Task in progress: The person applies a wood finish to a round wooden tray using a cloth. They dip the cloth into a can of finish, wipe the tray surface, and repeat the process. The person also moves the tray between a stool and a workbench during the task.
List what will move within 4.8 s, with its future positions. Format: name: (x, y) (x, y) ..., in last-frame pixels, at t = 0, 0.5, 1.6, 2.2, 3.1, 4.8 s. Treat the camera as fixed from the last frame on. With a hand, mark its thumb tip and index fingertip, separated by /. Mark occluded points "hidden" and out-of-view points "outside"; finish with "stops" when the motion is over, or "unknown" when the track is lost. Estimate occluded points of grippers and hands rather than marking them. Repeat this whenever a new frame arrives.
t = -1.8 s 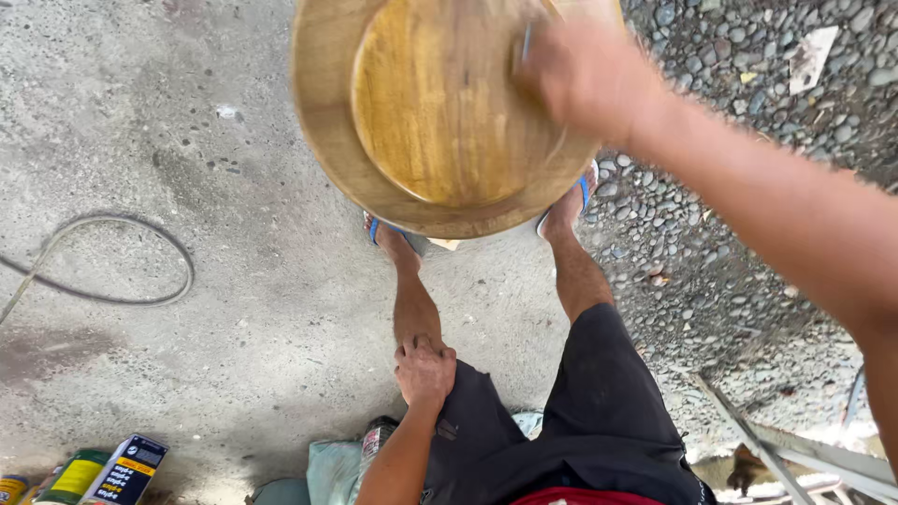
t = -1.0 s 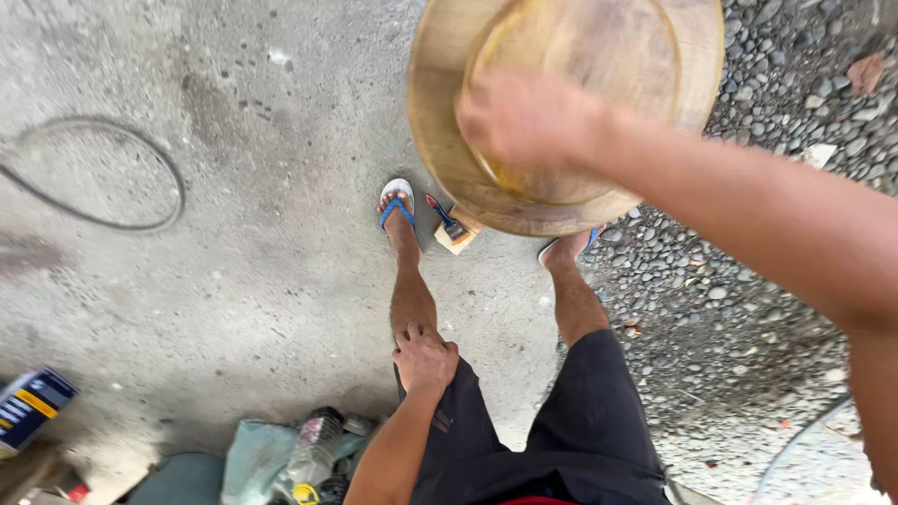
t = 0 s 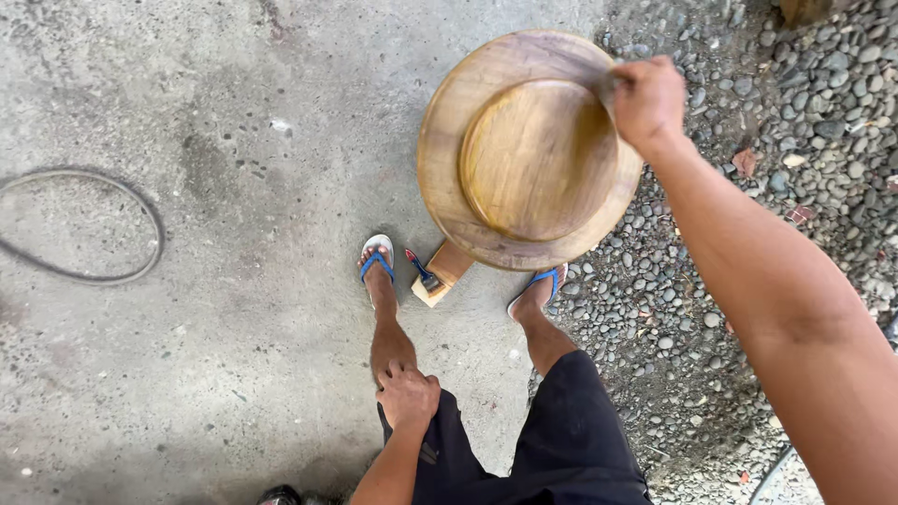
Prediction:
small stained blue cloth: (612, 90) hidden (570, 153) (629, 483) hidden outside
left hand: (426, 378)/(406, 373) (427, 379)/(407, 375) (364, 228)/(388, 214) (265, 373)/(253, 356) outside unknown
right hand: (595, 70)/(582, 57) (515, 266)/(507, 257) (560, 179)/(548, 167) (614, 467)/(619, 456) (500, 382)/(500, 365) outside

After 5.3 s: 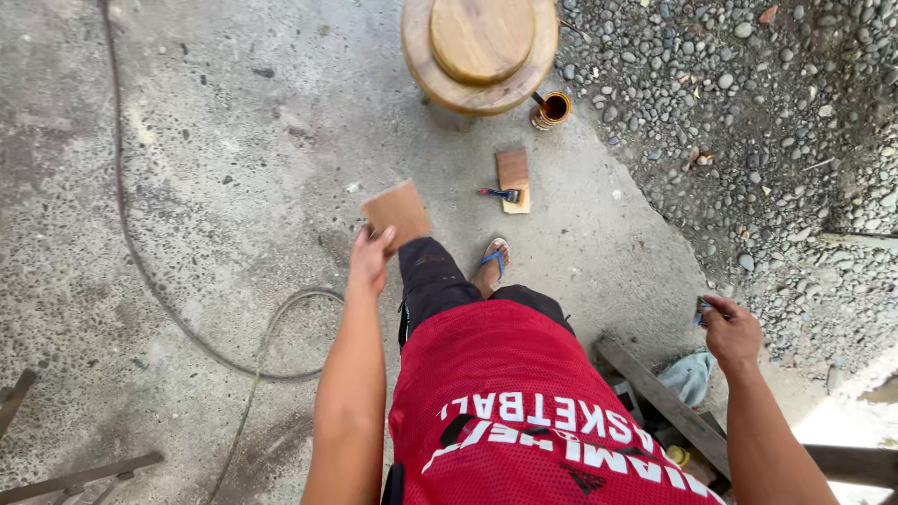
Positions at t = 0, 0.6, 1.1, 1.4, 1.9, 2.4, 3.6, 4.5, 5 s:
small stained blue cloth: (704, 311) (742, 294) (776, 278) (810, 216) (774, 225) (726, 211) (614, 249) (524, 337) (409, 278)
square wood sample with labels: (397, 215) (472, 90) (482, 81) (483, 78) (408, 45) (383, 63) (403, 448) outside outside
left hand: (392, 222)/(379, 210) (474, 110)/(465, 104) (479, 108)/(469, 108) (481, 106)/(469, 104) (395, 68)/(388, 70) (385, 95)/(376, 93) (402, 443)/(395, 444) outside outside/(212, 499)
right hand: (702, 302)/(701, 291) (691, 400)/(693, 397) (769, 264)/(762, 260) (809, 204)/(803, 202) (774, 215)/(765, 211) (724, 198)/(719, 192) (603, 243)/(597, 235) (515, 332)/(509, 323) (391, 277)/(385, 266)

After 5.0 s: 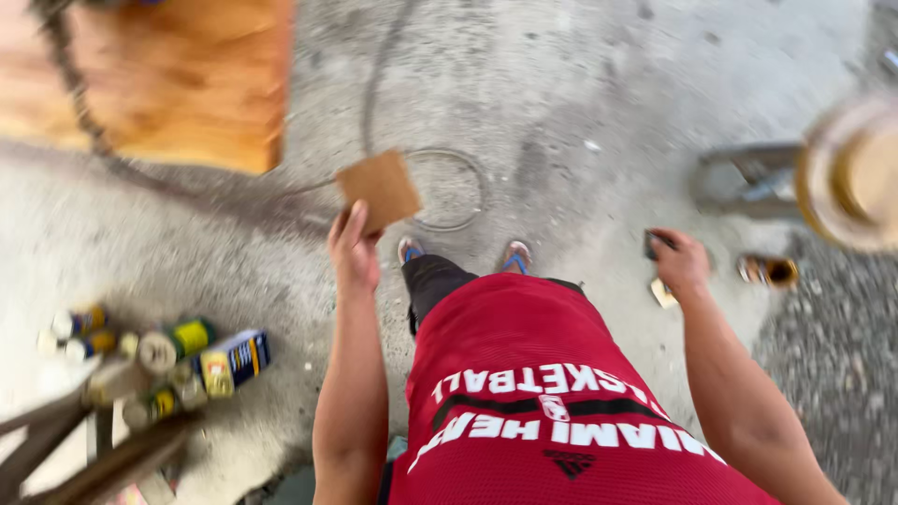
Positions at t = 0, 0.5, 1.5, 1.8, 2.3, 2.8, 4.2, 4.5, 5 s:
small stained blue cloth: (652, 245) (560, 291) (516, 308) (510, 303) (512, 293) (355, 138) (247, 106) (239, 107) (239, 107)
square wood sample with labels: (379, 191) (236, 120) (178, 60) (182, 63) (165, 60) stops
left hand: (358, 209)/(358, 198) (262, 152)/(256, 132) (198, 75)/(197, 63) (199, 81)/(196, 76) (176, 100)/(192, 115) (213, 118)/(221, 124) (222, 170)/(232, 178) (278, 249)/(275, 249) (329, 235)/(335, 226)
right hand: (645, 230)/(646, 219) (565, 273)/(565, 266) (528, 295)/(531, 286) (523, 289)/(526, 282) (526, 282)/(530, 275) (393, 143)/(392, 126) (276, 98)/(278, 93) (429, 172)/(436, 167) (484, 377)/(488, 375)

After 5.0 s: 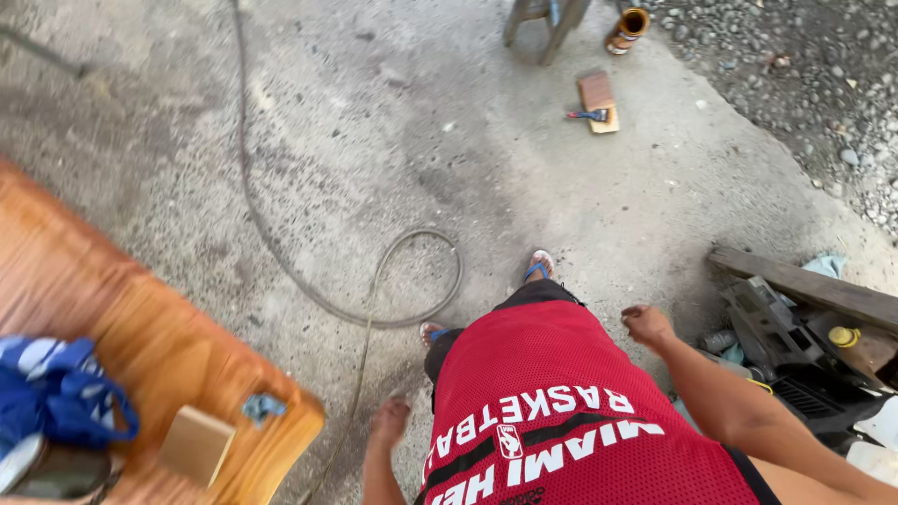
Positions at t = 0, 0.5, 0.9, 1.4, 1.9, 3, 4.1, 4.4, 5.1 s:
round wooden tray: hidden outside outside outside outside (508, 257) outside outside outside
left hand: (412, 388)/(407, 379) (535, 252)/(517, 241) (554, 178)/(532, 194) outside outside (521, 385)/(501, 376) outside outside outside
right hand: (614, 313)/(612, 309) (695, 256)/(692, 251) (676, 262)/(676, 264) outside outside (517, 110)/(495, 153) outside outside outside/(211, 501)

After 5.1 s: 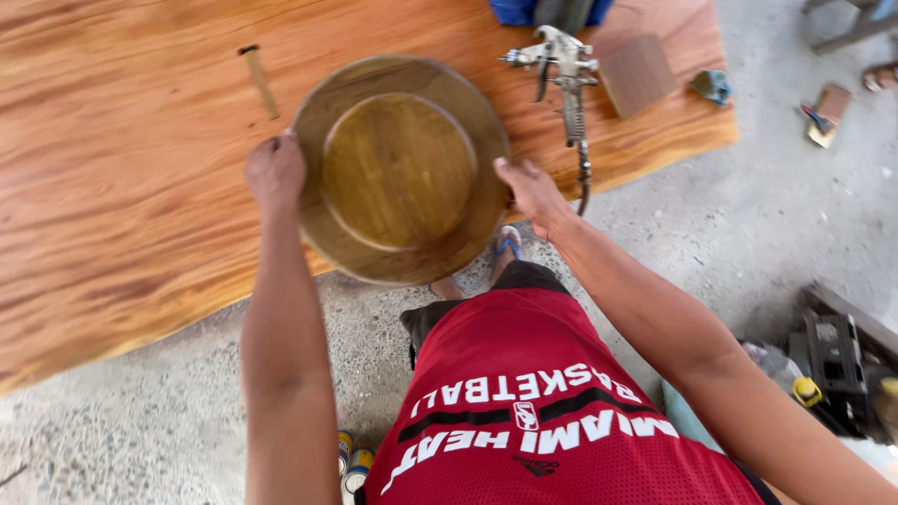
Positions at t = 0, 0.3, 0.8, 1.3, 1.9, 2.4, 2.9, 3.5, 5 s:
square wood sample with labels: (637, 76) (631, 73) (518, 183) (326, 171) (347, 121) (299, 138) (300, 97) (297, 104) (214, 182)
left hand: (289, 124)/(289, 138) (255, 239)/(217, 229) (389, 273)/(386, 254) (307, 181)/(300, 157) (343, 142)/(339, 121) (282, 155)/(267, 132) (278, 103)/(265, 82) (274, 106)/(260, 86) (191, 187)/(182, 172)
right hand: (499, 157)/(500, 164) (607, 109)/(673, 59) (557, 214)/(521, 162) (464, 211)/(450, 205) (387, 121)/(385, 89) (450, 119)/(441, 111) (564, 194)/(557, 186) (570, 209)/(563, 201) (558, 251)/(552, 246)

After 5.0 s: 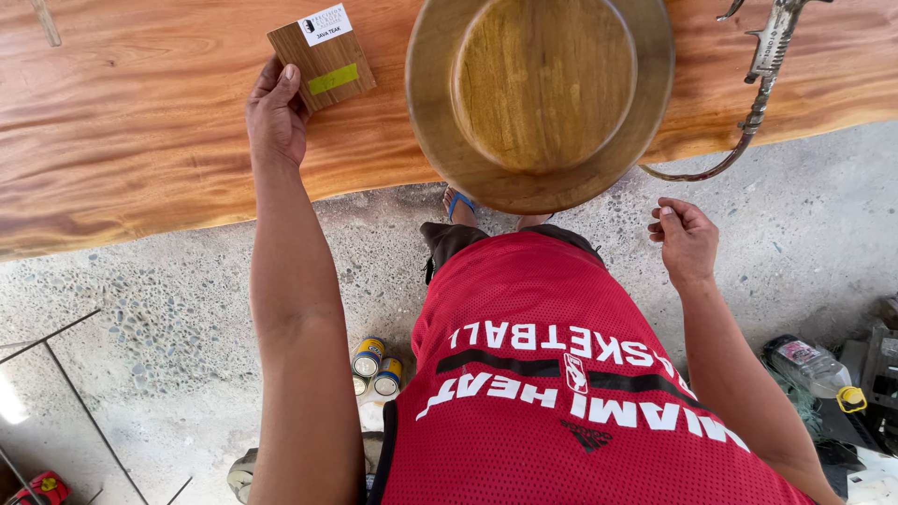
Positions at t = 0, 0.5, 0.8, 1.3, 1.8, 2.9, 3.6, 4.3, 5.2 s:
round wooden tray: (542, 81) (542, 81) (542, 81) (542, 81) (542, 81) (535, 76) (524, 85) (512, 73) (512, 73)
left hand: (293, 61)/(283, 41) (294, 65)/(284, 45) (291, 69)/(286, 46) (290, 70)/(287, 47) (295, 53)/(293, 45) (463, 187)/(442, 147) (651, 132)/(647, 87) (484, 208)/(479, 190) (563, 188)/(534, 152)
right hand: (665, 206)/(657, 199) (638, 266)/(633, 263) (637, 248)/(633, 245) (635, 255)/(631, 250) (636, 250)/(632, 246) (587, 179)/(608, 132) (694, 234)/(684, 218) (741, 225)/(729, 222) (730, 232)/(718, 227)

